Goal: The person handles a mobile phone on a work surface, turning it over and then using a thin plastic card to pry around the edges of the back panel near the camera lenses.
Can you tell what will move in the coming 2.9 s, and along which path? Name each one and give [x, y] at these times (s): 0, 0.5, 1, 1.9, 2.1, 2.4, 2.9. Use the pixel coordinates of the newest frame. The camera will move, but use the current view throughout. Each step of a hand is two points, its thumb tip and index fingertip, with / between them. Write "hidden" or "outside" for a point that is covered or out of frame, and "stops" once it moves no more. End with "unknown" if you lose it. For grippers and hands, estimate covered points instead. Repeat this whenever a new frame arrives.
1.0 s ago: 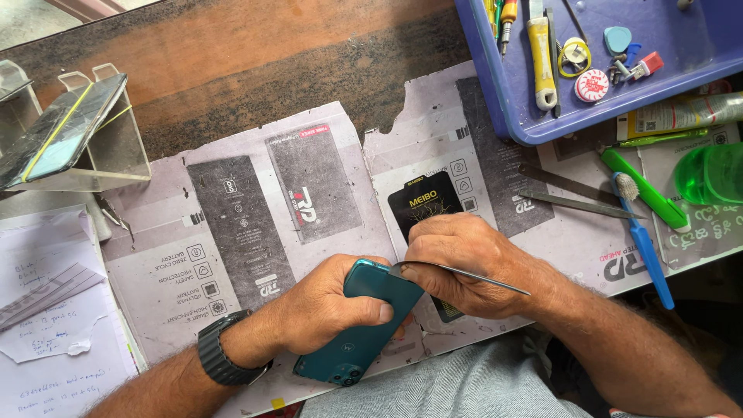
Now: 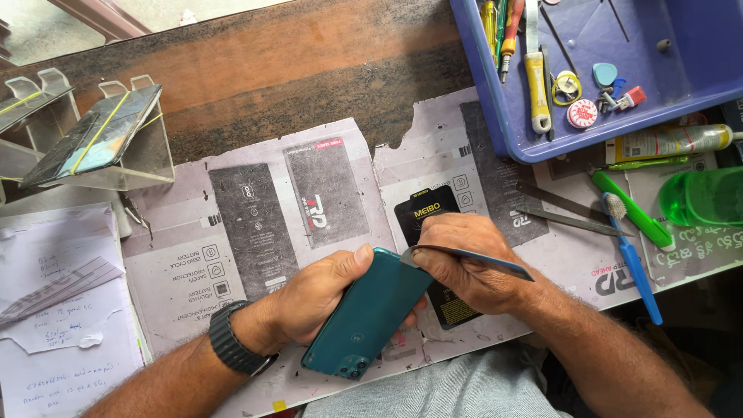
thin flexible pry card: [470, 258] [471, 263] [464, 268] [454, 269] [455, 264] [452, 271] [452, 273]
left hand: [364, 246]/[415, 286] [392, 323]/[411, 304] [389, 332]/[406, 319] [390, 344]/[400, 332] stops
right hand: [415, 261]/[423, 261] [415, 266]/[419, 263] [409, 271]/[413, 264] [403, 277]/[405, 269] stops

